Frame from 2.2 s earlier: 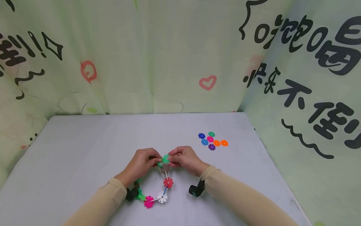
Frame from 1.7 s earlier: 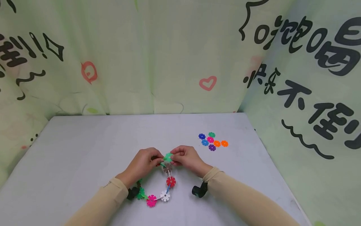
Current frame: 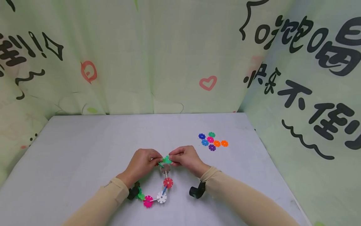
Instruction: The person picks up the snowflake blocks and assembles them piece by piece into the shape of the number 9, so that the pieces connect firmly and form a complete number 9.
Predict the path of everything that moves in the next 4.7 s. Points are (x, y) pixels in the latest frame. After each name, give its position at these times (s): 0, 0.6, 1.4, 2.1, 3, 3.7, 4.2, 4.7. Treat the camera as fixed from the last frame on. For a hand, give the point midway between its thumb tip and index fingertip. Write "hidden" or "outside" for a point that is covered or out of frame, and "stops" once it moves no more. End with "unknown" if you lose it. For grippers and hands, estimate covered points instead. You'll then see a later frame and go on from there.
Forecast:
purple snowflake block: (212, 148) (212, 148) (212, 148) (212, 149) (178, 157) (172, 160) stops
right hand: (174, 155) (173, 156) (216, 149) (218, 149) (185, 157) (179, 159) stops

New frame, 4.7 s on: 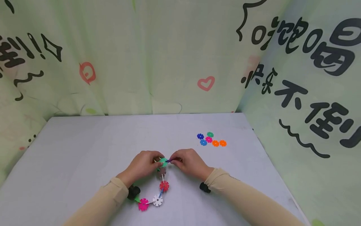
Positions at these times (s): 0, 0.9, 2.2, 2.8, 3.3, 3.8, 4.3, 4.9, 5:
light blue snowflake block: (203, 143) (203, 143) (204, 145) (197, 151) (175, 158) (174, 160) stops
right hand: (175, 161) (190, 153) (208, 145) (202, 150) (181, 156) stops

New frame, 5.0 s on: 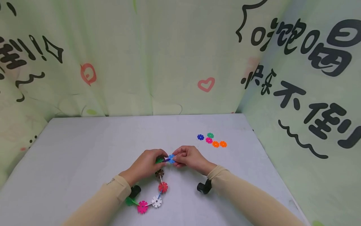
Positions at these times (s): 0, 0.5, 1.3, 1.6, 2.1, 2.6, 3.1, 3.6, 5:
orange snowflake block: (223, 144) (223, 144) (223, 144) (223, 144) (223, 144) (224, 144) (212, 149) (176, 160) (172, 159)
right hand: (178, 156) (178, 157) (195, 157) (215, 149) (229, 145) (229, 145) (218, 150) (184, 161) (179, 161)

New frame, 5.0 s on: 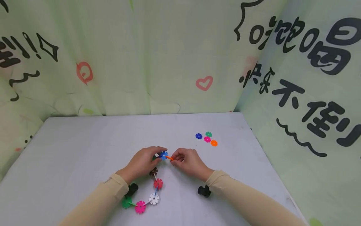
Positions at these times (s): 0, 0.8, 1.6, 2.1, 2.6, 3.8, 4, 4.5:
orange snowflake block: (214, 143) hidden (214, 143) (215, 143) (191, 152) (171, 160) stops
right hand: (177, 160) (200, 149) (219, 142) (221, 142) (198, 152) (178, 158) stops

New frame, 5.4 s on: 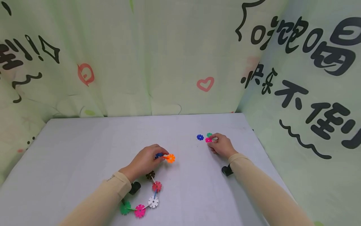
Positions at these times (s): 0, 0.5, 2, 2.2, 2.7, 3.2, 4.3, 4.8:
pink snowflake block: (208, 140) (208, 143) (176, 160) stops
right hand: (213, 141) (213, 142) (183, 161) (182, 161) (182, 160) (182, 159) (213, 139) (214, 136)

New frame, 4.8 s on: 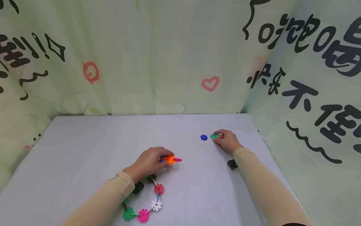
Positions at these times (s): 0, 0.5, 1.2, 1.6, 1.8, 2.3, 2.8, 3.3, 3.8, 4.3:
green snowflake block: (214, 136) (214, 139) (185, 159) (184, 160) (184, 160) (182, 161) (179, 160) stops
right hand: (218, 136) (219, 139) (192, 157) (191, 159) (191, 158) (188, 158) (187, 159) (185, 160) (186, 159) (207, 148)

